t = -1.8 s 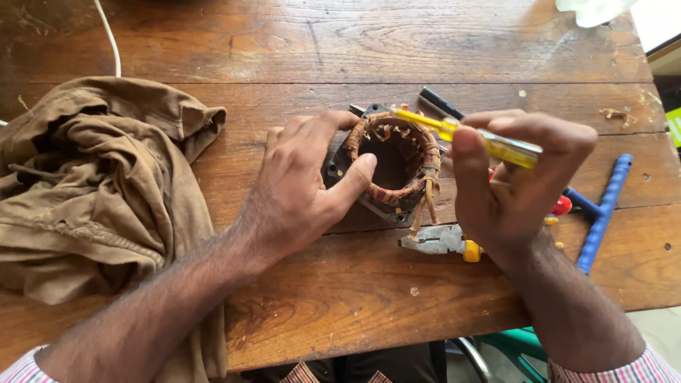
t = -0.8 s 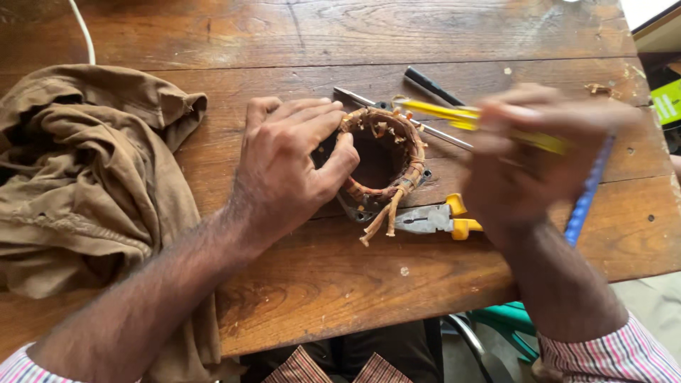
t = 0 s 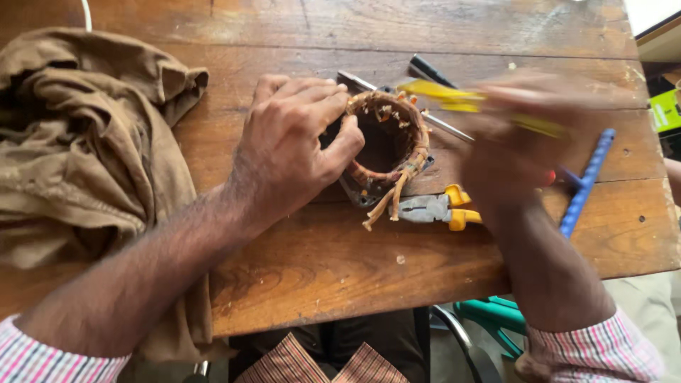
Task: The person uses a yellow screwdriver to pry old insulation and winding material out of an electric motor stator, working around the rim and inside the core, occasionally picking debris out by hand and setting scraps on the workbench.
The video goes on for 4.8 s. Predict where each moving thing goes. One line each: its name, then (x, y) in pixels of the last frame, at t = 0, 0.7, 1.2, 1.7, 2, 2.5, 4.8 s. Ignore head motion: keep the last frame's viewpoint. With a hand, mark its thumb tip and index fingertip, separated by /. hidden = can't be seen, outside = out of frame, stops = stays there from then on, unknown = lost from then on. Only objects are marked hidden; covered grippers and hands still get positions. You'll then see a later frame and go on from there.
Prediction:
yellow screwdriver: (477, 104) (511, 98) (491, 103) (462, 95) (458, 99) (456, 96) hidden
electric motor stator: (381, 143) (383, 141) (386, 141) (383, 137) (381, 140) (381, 141) (369, 154)
left hand: (353, 122)/(345, 102) (355, 122)/(345, 103) (359, 124)/(350, 102) (359, 121)/(350, 96) (357, 118)/(349, 99) (357, 117)/(349, 98) (341, 128)/(369, 87)
right hand: (475, 95)/(499, 87) (463, 83)/(486, 82) (468, 88)/(497, 80) (466, 78)/(497, 81) (464, 77)/(490, 84) (471, 71)/(492, 84) unknown

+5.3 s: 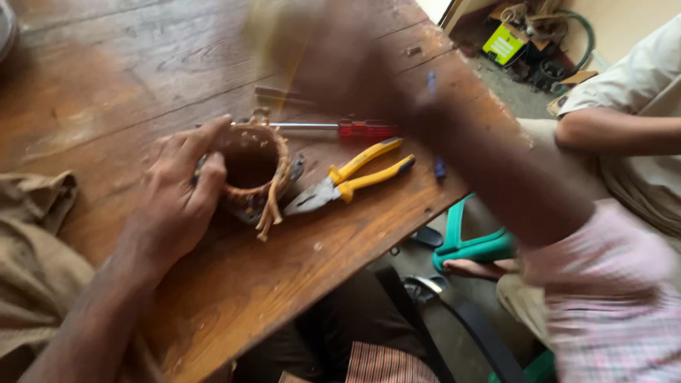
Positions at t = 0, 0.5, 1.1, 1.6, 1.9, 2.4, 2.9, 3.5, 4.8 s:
yellow screwdriver: (275, 48) (329, 36) (290, 104) (295, 97) (321, 74) (331, 70) (296, 75) (288, 93) (283, 84)
electric motor stator: (250, 168) (258, 159) (260, 158) stops
left hand: (214, 160)/(223, 118) (226, 156)/(229, 112) (226, 152)/(215, 133) (232, 154)/(217, 144) (234, 154)/(215, 144) (232, 153)/(219, 143) (230, 149)/(218, 143) (231, 151)/(219, 145) (228, 150)/(223, 140)
right hand: (298, 21)/outside (325, 7)/outside (298, 91)/(302, 84) (300, 77)/(302, 75) (289, 82)/(296, 74) (319, 76)/(315, 72) (295, 52)/(316, 32) (277, 63)/(298, 66) (274, 62)/(293, 72)

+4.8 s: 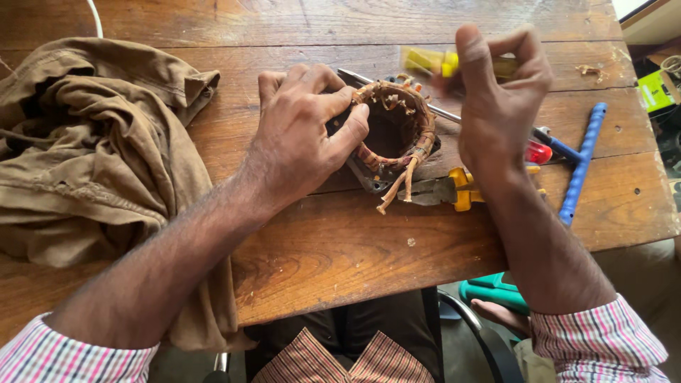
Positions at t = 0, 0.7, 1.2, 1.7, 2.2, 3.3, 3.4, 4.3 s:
yellow screwdriver: (455, 64) (463, 52) (474, 66) (443, 95) (447, 102) (461, 98) (466, 101) (480, 89)
electric motor stator: (389, 130) (382, 141) (362, 131) (361, 128) (359, 128) stops
left hand: (366, 115)/(358, 101) (362, 113)/(361, 100) (343, 101)/(340, 89) (398, 165)/(332, 65) (403, 163)/(336, 66) (394, 165)/(333, 74) stops
right hand: (464, 35)/(471, 54) (452, 45)/(494, 28) (472, 70)/(513, 64) (433, 84)/(464, 78) (443, 82)/(479, 86) (449, 88)/(482, 89) (425, 105)/(451, 99) (474, 71)/(484, 75)

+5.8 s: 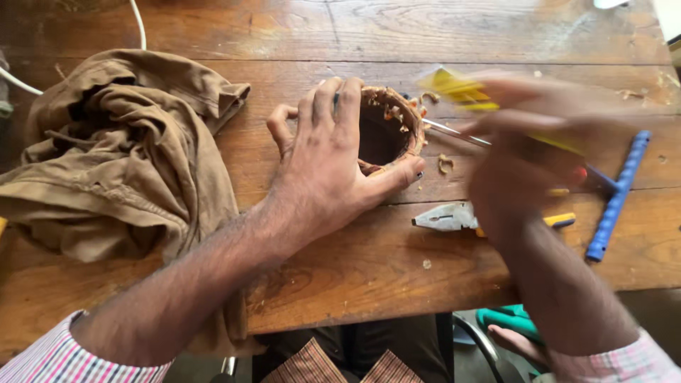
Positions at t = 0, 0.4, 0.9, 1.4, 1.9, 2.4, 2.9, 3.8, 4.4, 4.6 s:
yellow screwdriver: (495, 111) (473, 102) (484, 98) (462, 105) (431, 95) (469, 95) (451, 117) (460, 112) (446, 114) (452, 109)
left hand: (416, 174)/(354, 83) (417, 165)/(353, 73) (414, 165)/(351, 77) (415, 167)/(352, 75) (412, 170)/(355, 76) (413, 173)/(354, 77) (409, 174)/(361, 74) (410, 175)/(378, 97) (411, 175)/(378, 102) (405, 176)/(365, 88)
right hand: (440, 105)/(469, 106) (461, 94)/(494, 100) (484, 81)/(510, 65) (461, 86)/(478, 88) (423, 92)/(433, 84) (461, 82)/(515, 64) (442, 102)/(494, 88) (462, 91)/(497, 89) (444, 99)/(454, 101) (436, 99)/(455, 87)

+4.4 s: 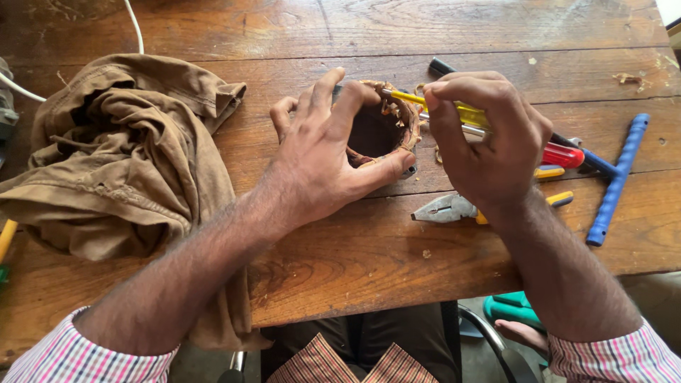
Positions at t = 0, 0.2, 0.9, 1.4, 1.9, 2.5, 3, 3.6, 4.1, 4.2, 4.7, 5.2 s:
yellow screwdriver: (438, 105) (443, 100) (436, 95) (431, 96) (443, 86) (442, 90) (444, 85) (444, 92) (439, 100) (439, 98) (428, 100) (441, 99)
electric motor stator: (373, 128) (374, 126) (372, 120) (372, 118) (369, 118) (370, 119) (363, 111) stops
left hand: (408, 166)/(374, 97) (403, 166)/(361, 85) (405, 167)/(347, 73) (403, 166)/(345, 67) (396, 167)/(353, 68) (397, 164)/(338, 68) (383, 163)/(355, 61) (386, 164)/(348, 53) (390, 158)/(342, 56) (390, 158)/(342, 56) (388, 156)/(340, 55) (384, 159)/(347, 57)
right hand: (436, 91)/(446, 92) (427, 91)/(445, 79) (423, 98)/(440, 88) (419, 100)/(431, 90) (431, 87)/(441, 77) (429, 87)/(439, 84) (464, 59)/(462, 97) (453, 72)/(440, 115) (426, 97)/(438, 90) (426, 97)/(437, 88) (413, 99)/(428, 109) (416, 107)/(444, 101)

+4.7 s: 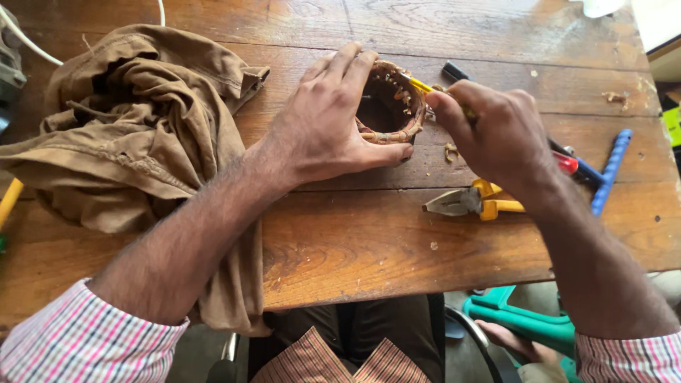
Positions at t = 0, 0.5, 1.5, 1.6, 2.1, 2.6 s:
yellow screwdriver: (445, 101) (455, 101) (436, 84) (437, 83) (443, 87) (447, 74)
electric motor stator: (382, 105) (385, 103) (383, 98) (384, 97) (385, 95) (384, 92)
left hand: (406, 151)/(365, 50) (401, 154)/(370, 53) (402, 145)/(370, 49) (405, 146)/(373, 46) (390, 143)/(379, 46) (392, 145)/(377, 46)
right hand: (432, 99)/(442, 109) (431, 107)/(458, 103) (440, 79)/(440, 117) (437, 77)/(441, 119) (433, 88)/(443, 93) (436, 70)/(450, 73)

